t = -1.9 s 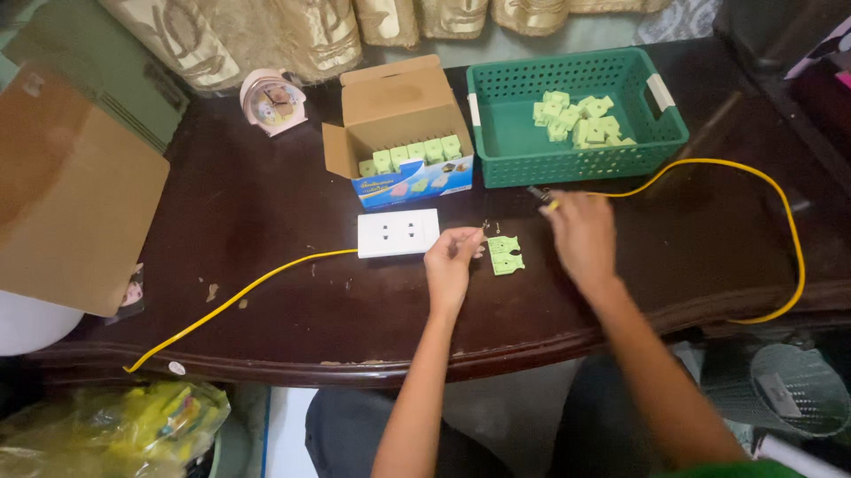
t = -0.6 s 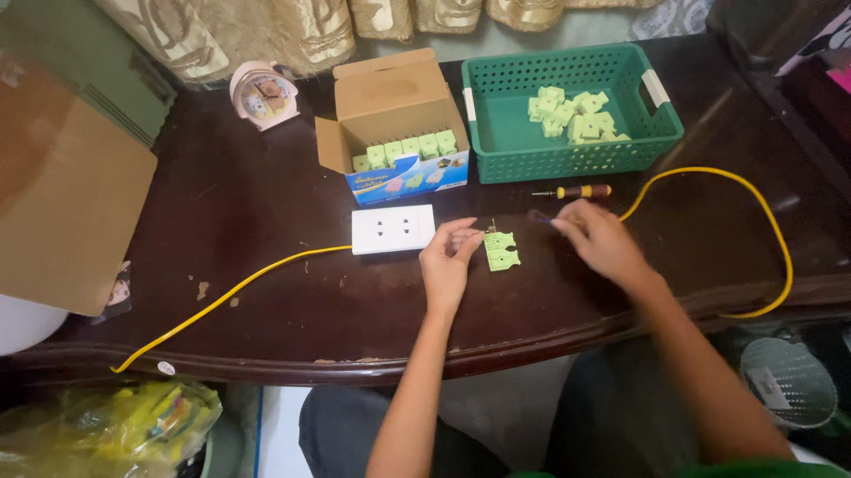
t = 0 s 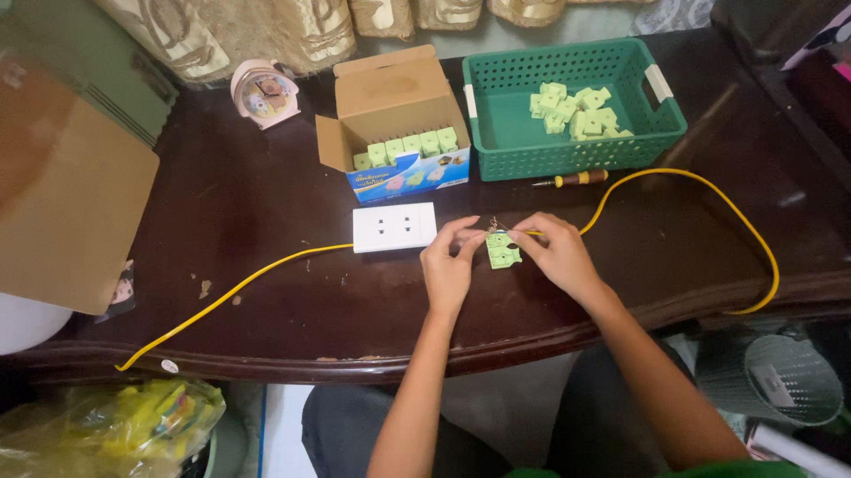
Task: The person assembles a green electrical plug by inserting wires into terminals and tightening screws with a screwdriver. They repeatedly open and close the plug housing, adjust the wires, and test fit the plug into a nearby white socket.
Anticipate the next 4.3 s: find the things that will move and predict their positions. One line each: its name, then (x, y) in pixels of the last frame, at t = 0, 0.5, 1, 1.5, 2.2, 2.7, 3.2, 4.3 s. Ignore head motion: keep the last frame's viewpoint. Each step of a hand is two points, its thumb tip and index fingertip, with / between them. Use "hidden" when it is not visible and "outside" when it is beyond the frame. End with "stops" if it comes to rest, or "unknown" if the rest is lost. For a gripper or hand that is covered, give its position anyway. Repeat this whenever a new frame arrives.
small metal plug prong: hidden hidden (448, 234) (462, 226) (493, 236) (489, 237) (486, 237) hidden
left hand: (485, 235)/(481, 218) (448, 232)/(449, 228) (449, 239)/(443, 241) (450, 235)/(454, 237) (487, 234)/(484, 218) (483, 231)/(481, 225) (473, 238)/(482, 240) (503, 274)/(493, 264)

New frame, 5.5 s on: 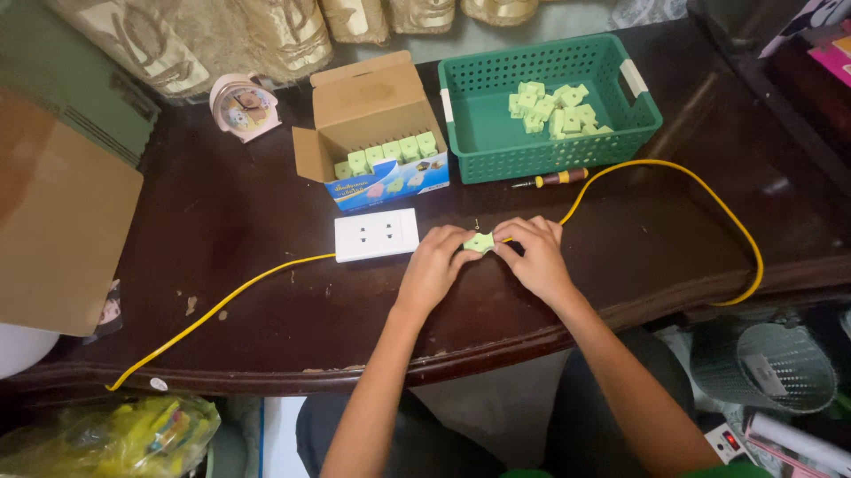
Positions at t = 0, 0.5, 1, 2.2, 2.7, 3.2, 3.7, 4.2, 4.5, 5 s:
light green plug housing: (480, 243) (482, 246) (484, 246) (486, 235) (510, 221) (508, 221) (505, 219) (475, 210) (457, 207) (455, 210)
yellow cable with stripped end: (687, 174) (686, 172) (689, 173) (682, 172) (691, 167) (692, 167) (688, 168) (675, 177) (666, 177) (658, 177)
left hand: (480, 255)/(476, 237) (475, 258)/(477, 241) (471, 252)/(474, 241) (474, 244)/(474, 220) (481, 230)/(470, 229) (502, 226)/(494, 224) (502, 231)/(491, 206) (466, 219)/(473, 207) (462, 215)/(458, 209) (461, 217)/(456, 212)
right hand: (493, 247)/(494, 243) (497, 252)/(482, 242) (497, 255)/(480, 239) (489, 247)/(488, 233) (509, 230)/(516, 222) (510, 230)/(509, 219) (518, 222)/(512, 212) (483, 231)/(478, 210) (490, 213)/(482, 200) (477, 222)/(479, 218)

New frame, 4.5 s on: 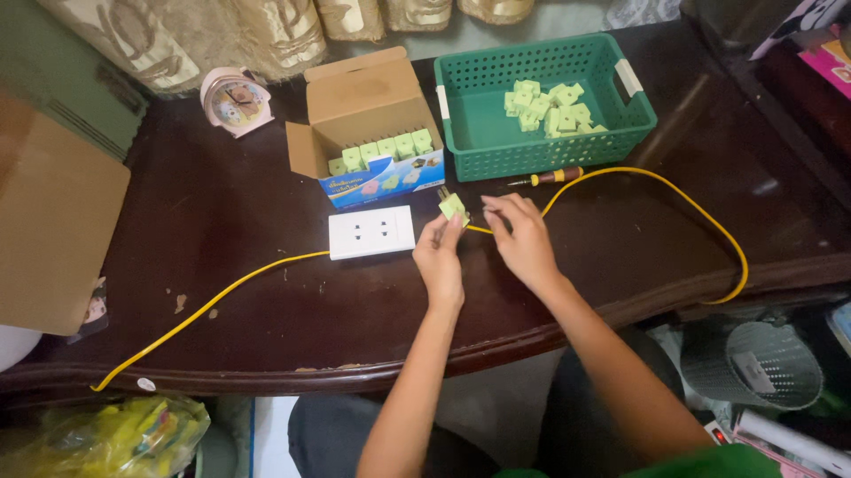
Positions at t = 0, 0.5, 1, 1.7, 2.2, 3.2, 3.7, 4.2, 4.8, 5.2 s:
yellow cable with stripped end: (661, 179) (654, 180) (653, 179) (652, 180) (651, 184) (651, 183) (645, 182) stops
brown and yellow screwdriver: (549, 177) (549, 177) (549, 177) (547, 178) (534, 192) (493, 223) stops
right hand: (487, 213)/(479, 201) (473, 223)/(475, 218) (467, 205)/(467, 199) (517, 188)/(516, 181) (524, 195)/(531, 186) (477, 230)/(485, 215) (479, 232)/(484, 218) (481, 228)/(486, 217) (477, 234)/(485, 209) (483, 228)/(486, 218)

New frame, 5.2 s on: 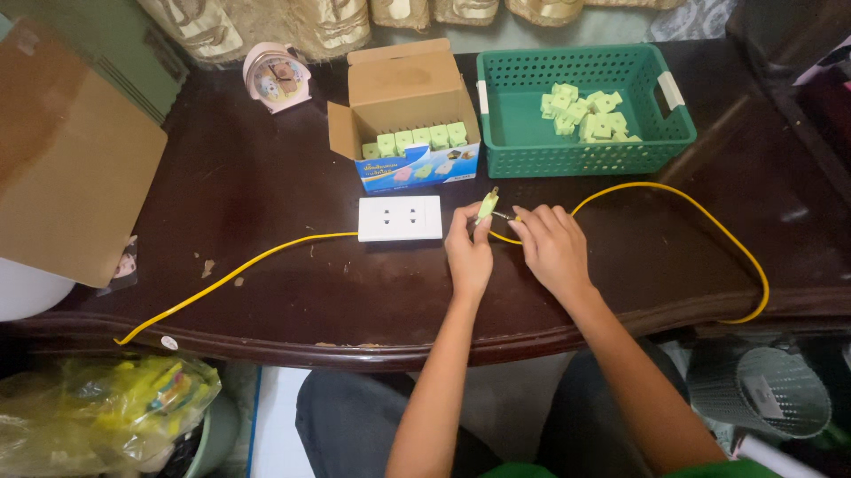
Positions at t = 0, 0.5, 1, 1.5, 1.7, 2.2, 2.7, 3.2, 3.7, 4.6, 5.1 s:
right hand: (511, 223)/(515, 213) (509, 227)/(516, 218) (507, 232)/(517, 223) (509, 234)/(521, 220) (510, 226)/(515, 219) (509, 234)/(517, 221) (508, 236)/(521, 221) (504, 240)/(520, 217) (514, 228)/(525, 241) (512, 230)/(516, 237) (519, 224)/(521, 240)

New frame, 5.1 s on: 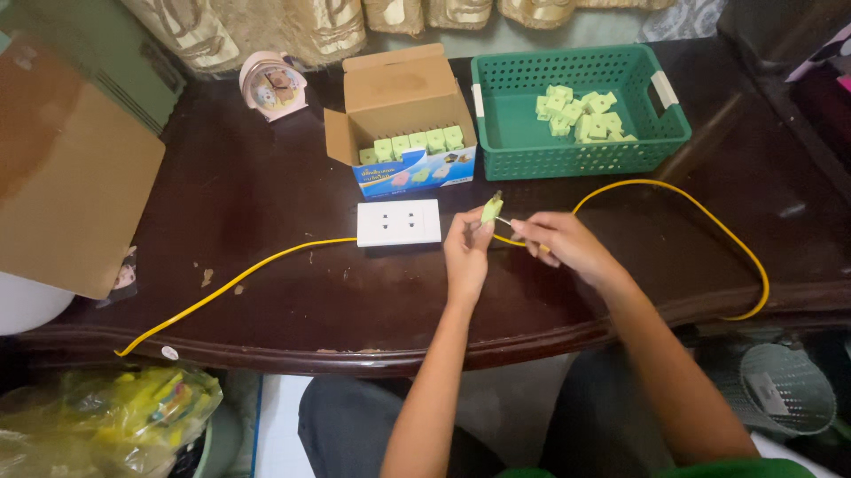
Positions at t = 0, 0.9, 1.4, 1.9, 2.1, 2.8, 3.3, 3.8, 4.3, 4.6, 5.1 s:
light green plug housing: (492, 210) (470, 218) (438, 205) (416, 207) stops
yellow cable with stripped end: (675, 190) (671, 192) (646, 154) (609, 189) stops
brown and yellow screwdriver: (531, 232) (543, 184) stops
left hand: (489, 221)/(487, 212) (481, 230)/(448, 196) (428, 237)/(366, 194) (425, 242)/(360, 206) stops
right hand: (515, 224)/(518, 240) (492, 225)/(473, 240) (428, 214)/(433, 196) (406, 219)/(417, 206) stops

